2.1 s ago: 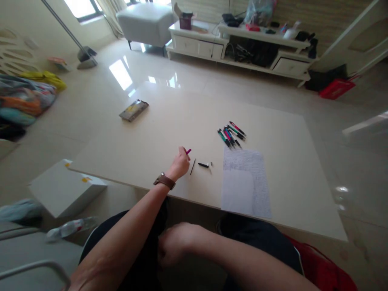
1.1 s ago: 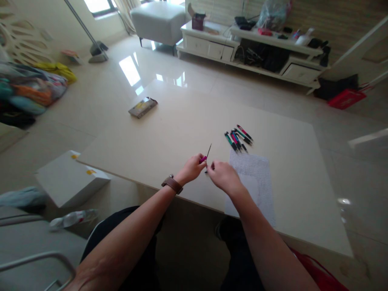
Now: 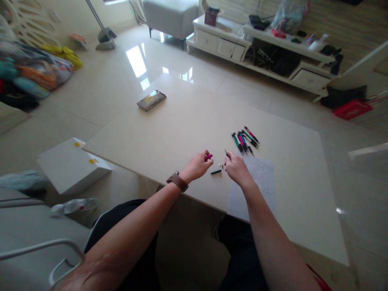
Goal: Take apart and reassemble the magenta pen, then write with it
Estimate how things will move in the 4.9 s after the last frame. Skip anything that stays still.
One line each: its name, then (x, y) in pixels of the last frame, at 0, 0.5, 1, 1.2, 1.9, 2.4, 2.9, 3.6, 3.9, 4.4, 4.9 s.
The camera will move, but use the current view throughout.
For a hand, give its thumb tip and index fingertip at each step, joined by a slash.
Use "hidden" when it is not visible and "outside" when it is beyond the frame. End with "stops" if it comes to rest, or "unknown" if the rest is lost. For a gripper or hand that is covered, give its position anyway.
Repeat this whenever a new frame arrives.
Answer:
magenta pen barrel: (209, 157) (207, 153) (206, 152) (206, 152) (202, 151) (206, 151) (206, 149) (203, 147) (207, 147) (208, 153) (210, 152)
thin ink refill: (227, 154) (221, 158) (226, 157) (223, 157) (222, 148) (228, 150) (233, 148) (226, 148) (228, 146) (224, 147) (225, 147)
left hand: (212, 161)/(211, 161) (209, 156)/(209, 155) (208, 155)/(208, 154) (207, 155)/(208, 155) (214, 153)/(213, 158) (221, 156)/(218, 156) (221, 151)/(217, 150) (216, 148)/(212, 149) (212, 148)/(214, 152) (216, 153)/(217, 158) (216, 153)/(214, 154)
right hand: (227, 157)/(224, 161) (220, 163)/(220, 164) (223, 164)/(225, 165) (222, 164)/(222, 165) (211, 155)/(214, 156) (216, 155)/(221, 158) (240, 139)/(235, 145) (231, 141)/(229, 145) (233, 140)/(232, 144) (229, 140)/(228, 144) (217, 146)/(213, 147)

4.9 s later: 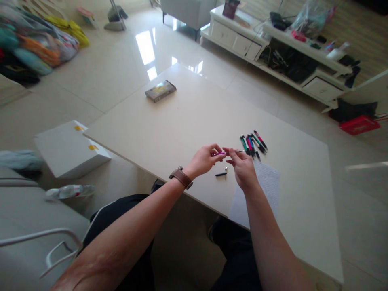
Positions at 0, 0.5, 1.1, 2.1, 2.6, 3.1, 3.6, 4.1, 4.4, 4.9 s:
magenta pen barrel: (220, 154) (219, 152) (221, 154) (220, 154) (219, 149) (214, 145) (217, 151) stops
thin ink refill: (238, 151) (238, 152) (238, 151) (237, 152) (230, 144) (223, 139) (226, 148) (229, 154) (228, 155) (227, 150)
small pen spring: (226, 177) (226, 177) (226, 177) (226, 177) (226, 177) (226, 176) (235, 157) (235, 153) (229, 154) hidden
left hand: (226, 156)/(223, 156) (227, 156)/(223, 156) (228, 158)/(225, 158) (232, 157)/(227, 157) (226, 152)/(224, 152) (220, 144)/(222, 148) (221, 153)/(223, 158) (223, 156)/(225, 162) (224, 156)/(225, 162) (221, 153)/(223, 159)
right hand: (229, 149)/(224, 149) (230, 148)/(224, 148) (230, 148)/(223, 148) (226, 150)/(220, 149) (225, 163)/(228, 157) (227, 178)/(228, 181) (236, 155)/(239, 152) (238, 149)/(241, 148) (230, 153)/(235, 149) (224, 168)/(227, 166)

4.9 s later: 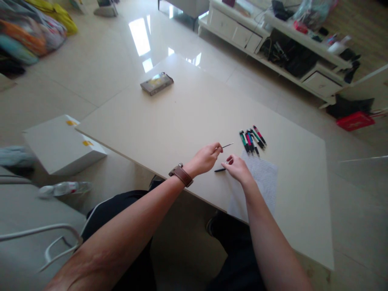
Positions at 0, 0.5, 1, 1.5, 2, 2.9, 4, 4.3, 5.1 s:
black pen grip section: (220, 170) (222, 156) (242, 145) (223, 151) (222, 154) (222, 151) (224, 153) stops
silver pen tip cone: (226, 164) (226, 164) (226, 164) (226, 164) (226, 164) (230, 154) (232, 153) (232, 155) (231, 157)
left hand: (220, 149)/(223, 154) (220, 148)/(222, 153) (222, 151)/(223, 156) (217, 155)/(220, 150) (220, 159)/(221, 155) (218, 154)/(220, 151) stops
right hand: (223, 164)/(226, 162) (219, 159)/(221, 158) (248, 141)/(253, 139) (225, 151)/(228, 147) (222, 153)/(225, 160) (228, 152)/(232, 152) (233, 151)/(231, 152) (233, 150)/(232, 161) (229, 153)/(230, 161)

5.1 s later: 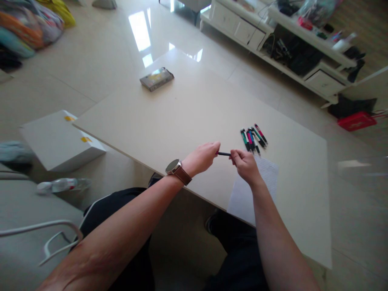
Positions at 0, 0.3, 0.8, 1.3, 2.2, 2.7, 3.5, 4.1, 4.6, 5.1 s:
magenta pen barrel: (217, 153) (216, 153) (217, 154) (215, 154) (219, 163) (260, 167) (319, 194) (345, 206) (343, 207) (330, 202)
black pen grip section: (224, 154) (222, 154) (223, 155) (221, 156) (223, 170) (258, 158) (297, 196) (316, 205) (315, 205) (305, 204)
silver pen tip cone: (231, 155) (229, 155) (231, 156) (229, 163) (226, 175) (257, 154) (287, 197) (304, 204) (301, 204) (294, 205)
left hand: (215, 153)/(216, 156) (214, 153)/(216, 156) (215, 154)/(217, 157) (213, 154)/(215, 158) (220, 161)/(218, 167) (234, 166)/(239, 155) (211, 156)/(203, 143) stops
right hand: (229, 151)/(230, 160) (228, 153)/(230, 158) (230, 150)/(231, 164) (225, 156)/(228, 167) (221, 166)/(220, 169) (255, 170)/(254, 171) (344, 192)/(317, 204) (370, 205)/(343, 213) (371, 205)/(342, 204) (356, 199)/(328, 196)

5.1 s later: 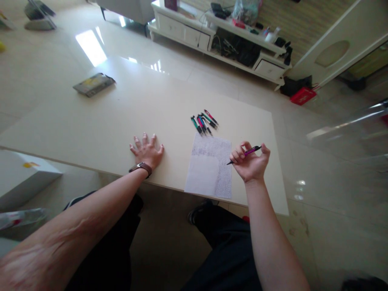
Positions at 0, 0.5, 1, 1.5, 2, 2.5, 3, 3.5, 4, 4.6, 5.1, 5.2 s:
magenta pen barrel: (250, 151) (245, 153) (237, 148) (218, 155) (216, 157) (217, 156) (228, 141) (209, 133) (192, 127) hidden hidden hidden
black pen grip section: (235, 160) (232, 162) (225, 156) (209, 152) (208, 156) (208, 156) (221, 147) hidden hidden hidden hidden hidden
silver pen tip cone: (229, 164) (226, 167) (220, 161) (205, 151) (202, 155) (203, 156) hidden hidden hidden hidden hidden hidden
bunch of colored pens: (204, 123) (204, 123) (204, 123) (204, 123) (204, 123) (204, 123) (204, 123) (204, 123) (204, 123) (203, 118) (197, 119) (191, 116)
right hand: (264, 142)/(247, 147) (255, 143)/(241, 148) (241, 135)/(230, 142) (205, 149)/(207, 151) (204, 155)/(205, 157) (204, 154)/(205, 157) (223, 136)/(219, 136) (210, 135)/(208, 139) (194, 133)/(194, 130) (200, 124)/(208, 116) (198, 126)/(200, 117) (193, 125)/(195, 117)

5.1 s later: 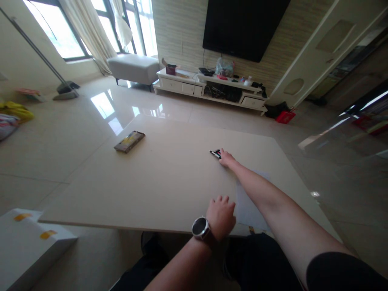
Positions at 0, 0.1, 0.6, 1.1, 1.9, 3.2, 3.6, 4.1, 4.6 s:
bunch of colored pens: (217, 154) (214, 153) (186, 189) (180, 181) (208, 170) (141, 178) (141, 179) (137, 178) (139, 176)
left hand: (234, 214)/(234, 208) (224, 195)/(222, 191) (199, 181)/(202, 179) (193, 177)/(186, 172) (215, 175)/(212, 173) (147, 187)/(133, 175) (144, 189)/(135, 175) (140, 187)/(130, 177) (147, 187)/(146, 189)
right hand: (220, 160)/(219, 152) (217, 162)/(217, 154) (195, 199)/(191, 186) (211, 181)/(204, 182) (211, 172)/(206, 171) (199, 182)/(198, 183) (197, 184)/(196, 185) stops

